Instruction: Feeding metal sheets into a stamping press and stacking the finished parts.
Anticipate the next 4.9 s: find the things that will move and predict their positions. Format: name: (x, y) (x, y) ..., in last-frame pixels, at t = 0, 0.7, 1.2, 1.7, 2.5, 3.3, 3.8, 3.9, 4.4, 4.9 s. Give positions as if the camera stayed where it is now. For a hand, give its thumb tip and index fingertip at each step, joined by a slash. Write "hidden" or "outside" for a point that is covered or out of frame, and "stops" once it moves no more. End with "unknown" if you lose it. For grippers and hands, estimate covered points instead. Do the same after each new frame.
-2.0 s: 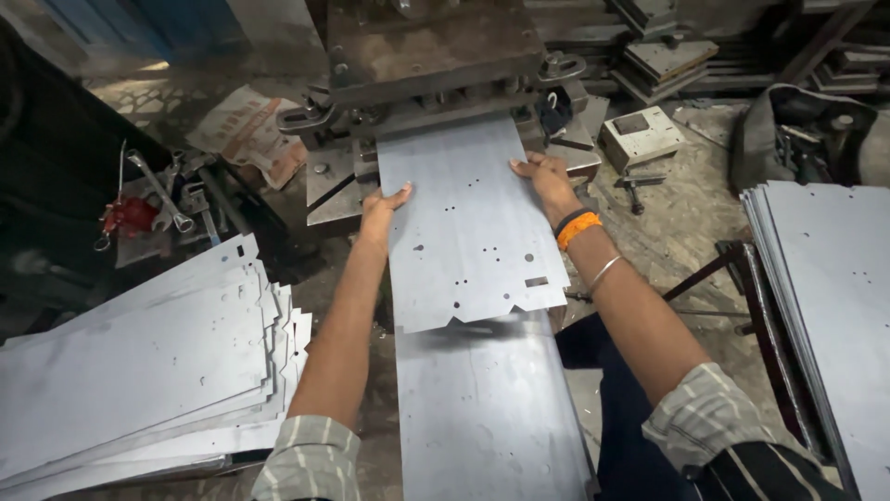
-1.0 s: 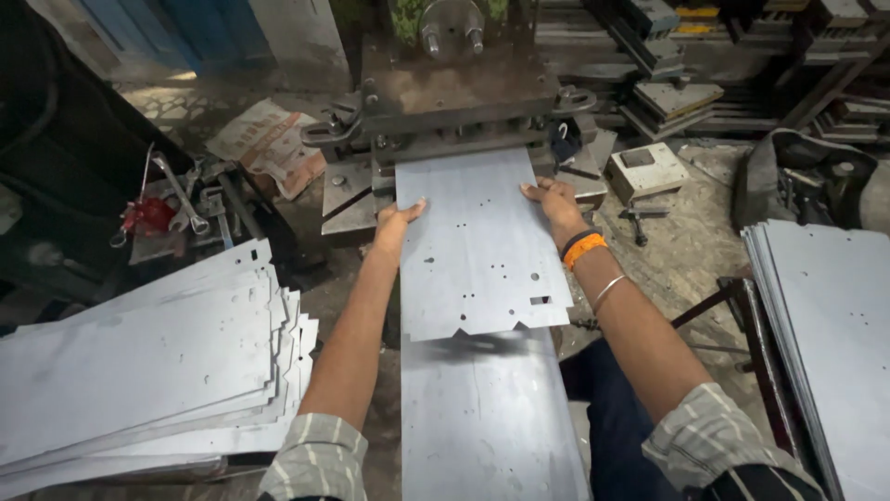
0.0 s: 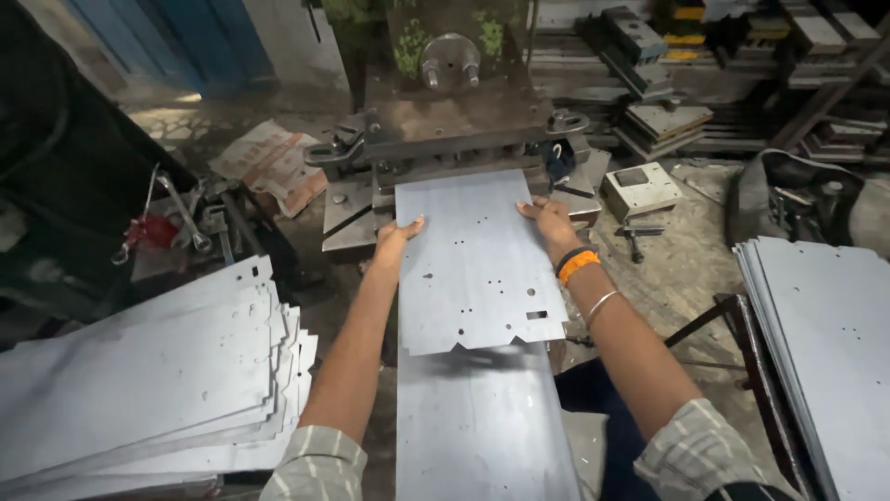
punched grey metal sheet: (476, 255) (477, 256) (479, 362) (459, 375) (470, 421) stops
punched grey metal sheet: (128, 379) (128, 379) (128, 379) (128, 379) (93, 437) (221, 440) (452, 370) (471, 367) (470, 298) (467, 264)
left hand: (425, 223)/(412, 218) (422, 232)/(414, 228) (420, 449)/(409, 411) (400, 418)/(371, 379) (262, 396)/(218, 389) outside/(191, 496) (406, 463)/(394, 430) (429, 445)/(415, 411) (408, 283)/(402, 274) (411, 231)/(401, 221)
right hand: (520, 206)/(524, 201) (520, 215)/(524, 210) (548, 393)/(546, 361) (520, 372)/(534, 342) (306, 395)/(313, 386) (456, 433)/(428, 418) (523, 394)/(515, 359) (540, 379)/(531, 347) (532, 264)/(531, 251) (508, 214)/(510, 204)

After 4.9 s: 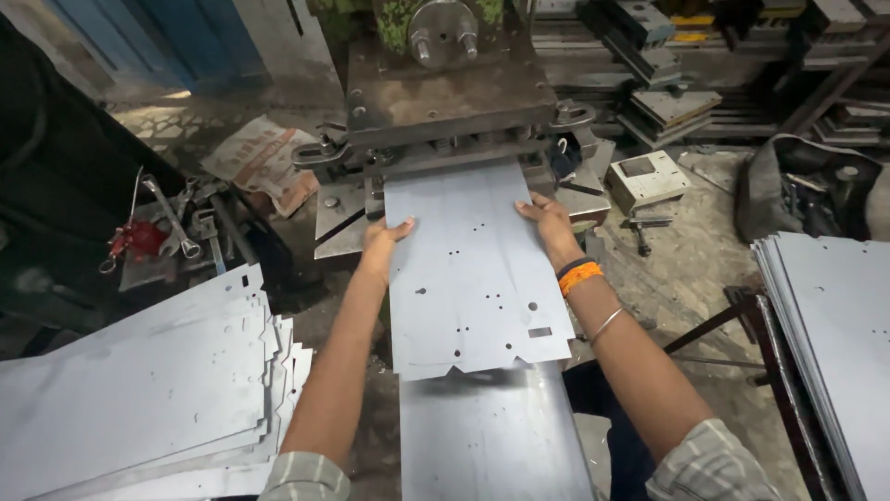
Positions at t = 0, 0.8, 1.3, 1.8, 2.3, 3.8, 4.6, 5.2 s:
punched grey metal sheet: (473, 257) (470, 257) (473, 253) (474, 260) (476, 371) (492, 411) stops
punched grey metal sheet: (125, 397) (125, 397) (125, 397) (125, 397) (125, 397) (122, 422) (419, 411) (491, 357)
left hand: (414, 224)/(404, 215) (417, 222)/(405, 214) (417, 220)/(406, 212) (422, 224)/(403, 217) (433, 367)/(419, 346) (159, 477)/outside (359, 464)/(342, 440) (442, 389)/(428, 368)
right hand: (516, 205)/(518, 194) (518, 203)/(523, 196) (515, 203)/(519, 196) (518, 211)/(532, 196) (519, 340)/(527, 327) (283, 398)/(291, 388) (494, 394)/(488, 371) (567, 351)/(578, 350)

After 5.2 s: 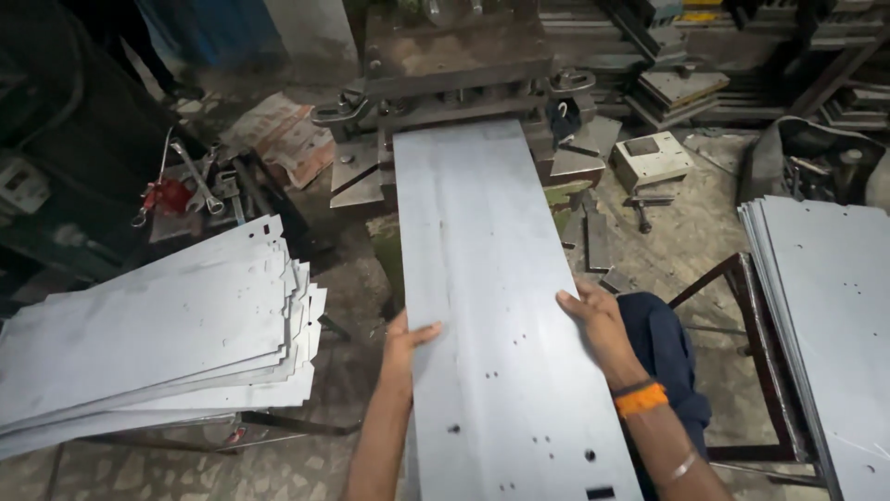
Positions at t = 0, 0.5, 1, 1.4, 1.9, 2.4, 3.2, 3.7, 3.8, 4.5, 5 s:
punched grey metal sheet: (489, 299) (476, 212) (482, 196) (481, 197) (482, 200) (481, 197) (481, 200) (480, 201) (479, 203) (475, 219) (470, 312)
left hand: (442, 326)/(429, 307) (429, 192)/(417, 183) (433, 168)/(419, 164) (431, 171)/(416, 166) (433, 172)/(421, 169) (435, 167)/(419, 166) (433, 172)/(421, 168) (434, 172)/(421, 167) (433, 172)/(421, 167) (420, 203)/(419, 200) (436, 326)/(423, 317)
right hand: (563, 293)/(573, 293) (524, 173)/(526, 162) (523, 147)/(526, 143) (525, 151)/(530, 145) (526, 151)/(531, 146) (525, 151)/(533, 149) (526, 154)/(528, 149) (528, 156)/(532, 151) (527, 157)/(530, 152) (525, 177)/(527, 171) (523, 287)/(530, 282)

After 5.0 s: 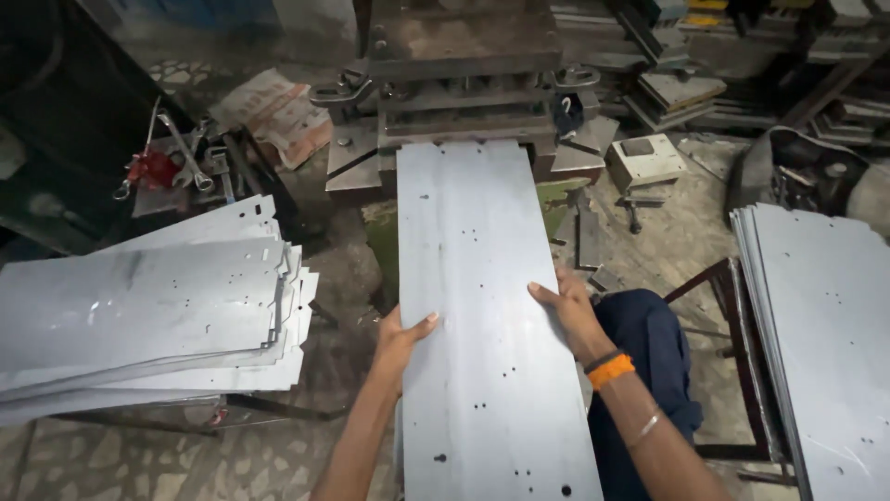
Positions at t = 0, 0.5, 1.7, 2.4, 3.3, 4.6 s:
punched grey metal sheet: (480, 306) (464, 316) (483, 296) stops
punched grey metal sheet: (132, 309) (132, 309) (235, 319) (488, 278) (483, 202) (490, 186)
left hand: (443, 318)/(430, 308) (366, 273)/(351, 270) (206, 358)/(209, 356) (444, 320)/(432, 303) (440, 169)/(427, 158) (441, 142)/(432, 141)
right hand: (534, 283)/(541, 278) (516, 265)/(533, 249) (383, 295)/(369, 303) (550, 284)/(553, 257) (532, 141)/(534, 132) (537, 140)/(543, 138)

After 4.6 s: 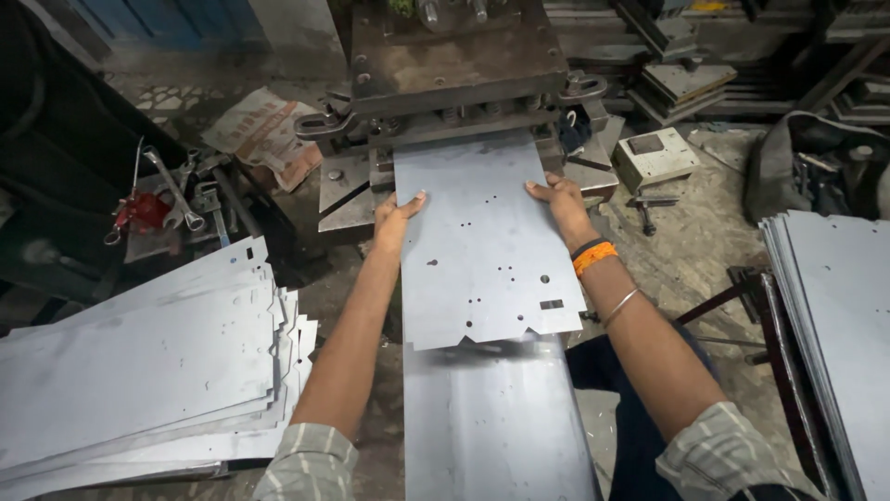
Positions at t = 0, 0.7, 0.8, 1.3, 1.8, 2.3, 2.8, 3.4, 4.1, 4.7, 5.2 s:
punched grey metal sheet: (483, 232) (476, 239) (475, 238) (485, 336) (474, 360) (468, 348) stops
punched grey metal sheet: hidden hidden hidden hidden hidden (36, 419) (72, 436) (110, 410) (189, 417) (439, 383) (490, 294)
left hand: (424, 196)/(414, 193) (419, 200)/(410, 196) (419, 200)/(410, 194) (435, 330)/(426, 314) (404, 331)/(390, 321) (299, 326)/(295, 324) (275, 365)/(236, 366) (256, 365)/(209, 364) (191, 441)/(173, 449) (375, 418)/(371, 396) (405, 284)/(409, 272)
right hand: (532, 185)/(539, 181) (529, 188)/(533, 179) (526, 189)/(530, 176) (529, 287)/(531, 276) (510, 303)/(521, 292) (383, 340)/(377, 324) (324, 357)/(337, 342) (306, 363)/(333, 356) (324, 422)/(335, 408) (531, 377)/(535, 386) (553, 261)/(552, 244)

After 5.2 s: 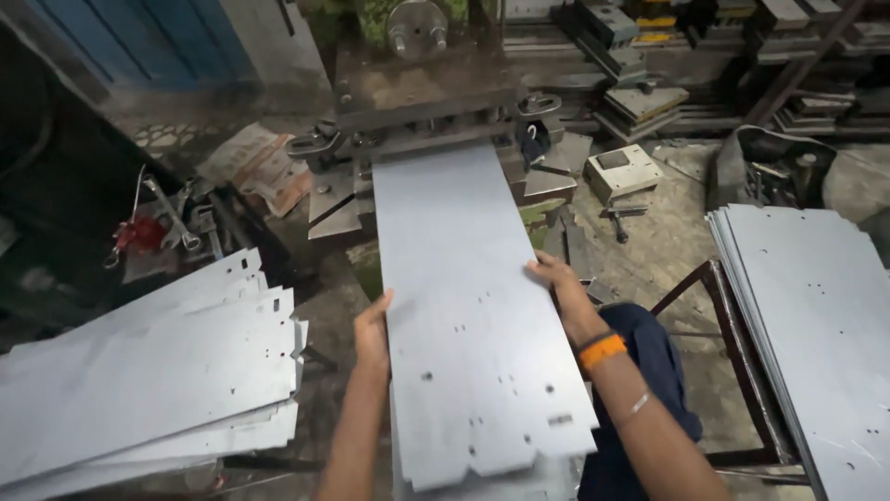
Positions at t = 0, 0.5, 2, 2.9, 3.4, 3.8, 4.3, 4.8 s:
punched grey metal sheet: (466, 292) (455, 232) (458, 225) (450, 233) (460, 329) (469, 345) (471, 349) (481, 369)
left hand: (389, 294)/(393, 284) (396, 223)/(387, 218) (408, 209)/(400, 206) (406, 211)/(391, 203) (405, 374)/(404, 362) (419, 363)/(401, 348) (411, 327)/(407, 338) (411, 338)/(405, 333)
right hand: (527, 265)/(527, 251) (499, 194)/(500, 183) (504, 184)/(505, 179) (495, 187)/(500, 177) (522, 339)/(521, 314) (520, 336)/(533, 313) (505, 327)/(523, 324) (530, 326)/(542, 327)

